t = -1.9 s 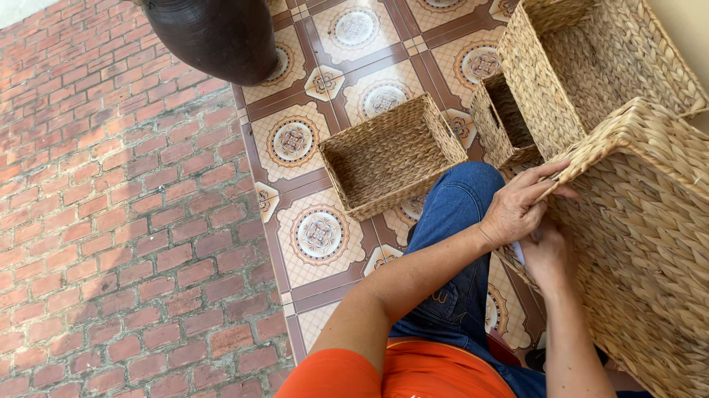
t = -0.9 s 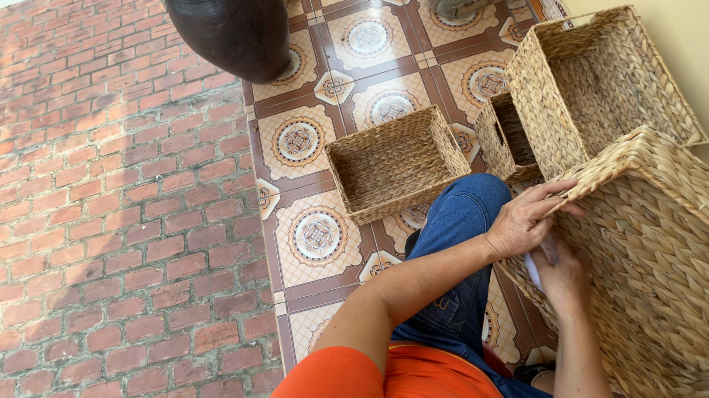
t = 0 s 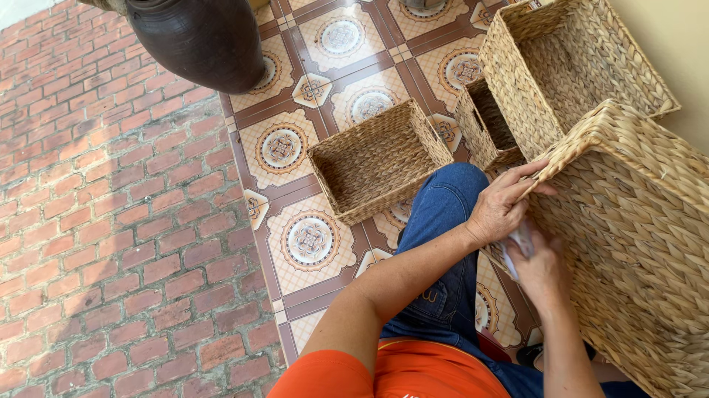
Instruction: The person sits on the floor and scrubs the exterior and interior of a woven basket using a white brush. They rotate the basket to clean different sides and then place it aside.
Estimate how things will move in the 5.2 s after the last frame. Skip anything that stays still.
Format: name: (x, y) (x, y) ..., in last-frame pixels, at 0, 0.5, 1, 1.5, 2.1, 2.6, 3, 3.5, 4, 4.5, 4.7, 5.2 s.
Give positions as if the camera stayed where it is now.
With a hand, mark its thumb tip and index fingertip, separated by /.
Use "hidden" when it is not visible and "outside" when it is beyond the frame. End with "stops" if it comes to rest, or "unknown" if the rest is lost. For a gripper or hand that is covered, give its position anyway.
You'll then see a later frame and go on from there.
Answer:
large woven basket: (620, 254) (619, 246) (629, 246) (627, 250) (627, 246) (640, 260) (641, 241) (639, 272) (631, 271) (629, 263) (627, 270) (636, 283)
white scrub brush: (516, 245) (610, 325) (568, 294) (551, 267) (635, 330) (517, 246) (630, 321) (538, 226) (612, 281) (598, 279) (669, 343) (521, 233)
left hand: (520, 197)/(550, 189) (522, 195)/(551, 185) (521, 195)/(552, 188) (521, 196)/(553, 189) (524, 197)/(552, 193) (514, 201)/(546, 192) (514, 193)/(548, 180) (520, 192)/(547, 188) (532, 186)/(550, 184) stops
right hand: (507, 244)/(530, 227) (605, 314)/(636, 304) (564, 286)/(589, 272) (543, 258)/(553, 250) (628, 316)/(654, 309) (509, 235)/(527, 216) (623, 309)/(643, 307) (517, 237)/(541, 213) (595, 283)/(618, 276) (571, 286)/(612, 263) (647, 331)/(694, 325) (494, 244)/(533, 220)

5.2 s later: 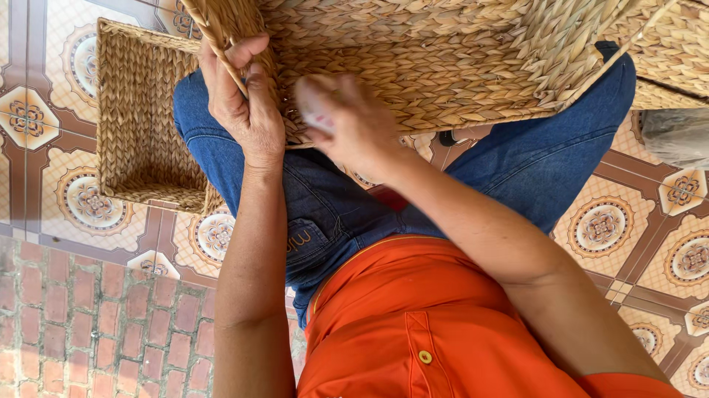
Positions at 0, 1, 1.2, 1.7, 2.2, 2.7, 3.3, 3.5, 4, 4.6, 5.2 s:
large woven basket: (415, 55) (394, 51) (396, 52) (407, 47) (399, 50) (391, 37) (381, 47) (381, 45) (395, 49) (390, 54) (404, 56)
white scrub brush: (315, 105) (372, 51) (476, 40) (284, 70) (482, 44) (308, 85) (402, 75) (318, 101) (467, 49) (473, 41) (286, 61)
left hand: (254, 68)/(260, 40) (249, 72)/(255, 42) (252, 67)/(262, 40) (249, 75)/(257, 46) (250, 69)/(259, 43) (243, 63)/(246, 43) (244, 71)/(251, 44) (243, 72)/(247, 43) (247, 68)/(257, 39) stops
right hand: (311, 137)/(307, 84) (365, 73)/(366, 50) (457, 59)/(471, 29) (290, 108)/(289, 59) (470, 59)/(491, 17) (312, 117)/(300, 69) (390, 105)/(395, 53) (320, 141)/(317, 81) (453, 67)/(465, 40) (457, 61)/(468, 33) (289, 87)/(289, 43)

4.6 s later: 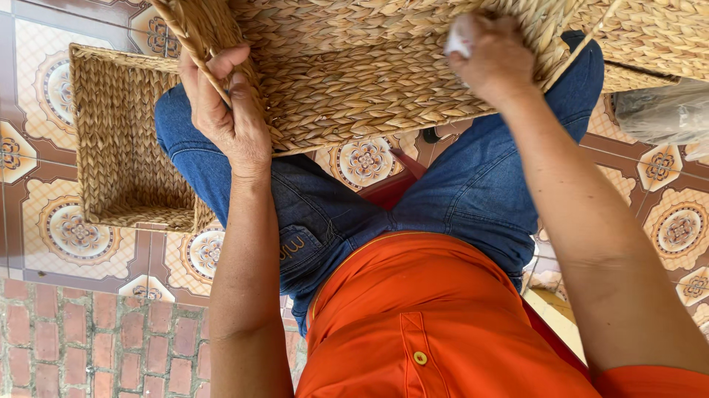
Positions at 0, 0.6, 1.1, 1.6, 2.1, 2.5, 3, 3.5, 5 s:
large woven basket: (377, 55) (391, 57) (384, 61) (392, 54) (386, 53) (387, 51) (387, 51) (381, 54) (391, 35)
white scrub brush: (460, 39) (274, 68) (396, 53) (359, 75) (353, 88) (370, 88) (343, 61) (399, 51) (484, 78)
left hand: (236, 80)/(244, 53) (238, 70)/(243, 52) (236, 74)/(245, 54) (238, 70)/(246, 51) (233, 73)/(240, 54) (231, 72)/(241, 51) (232, 74)/(236, 54) (231, 75)/(239, 56) (244, 51)/(228, 14)
right hand: (445, 59)/(454, 30) (278, 94)/(275, 50) (388, 71)/(388, 43) (357, 103)/(350, 54) (350, 119)/(340, 74) (367, 115)/(360, 63) (339, 85)/(339, 59) (393, 76)/(392, 39) (474, 86)/(503, 35)

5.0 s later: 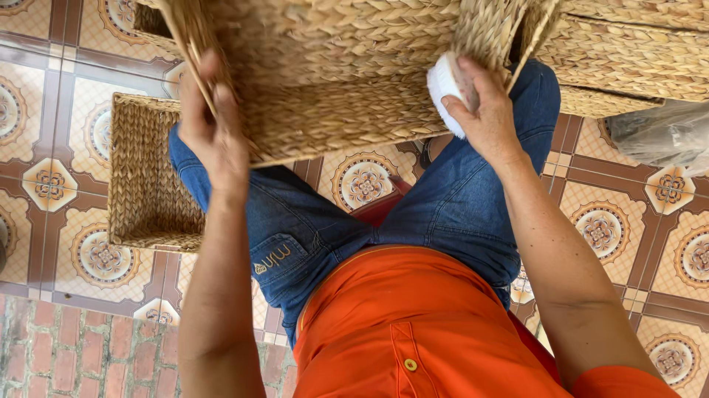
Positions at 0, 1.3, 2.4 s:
large woven basket: (354, 61) (357, 67) (340, 76)
white scrub brush: (450, 93) (387, 157) (364, 80)
right hand: (442, 100)/(462, 54) (385, 166)/(395, 126) (356, 105)/(370, 73)

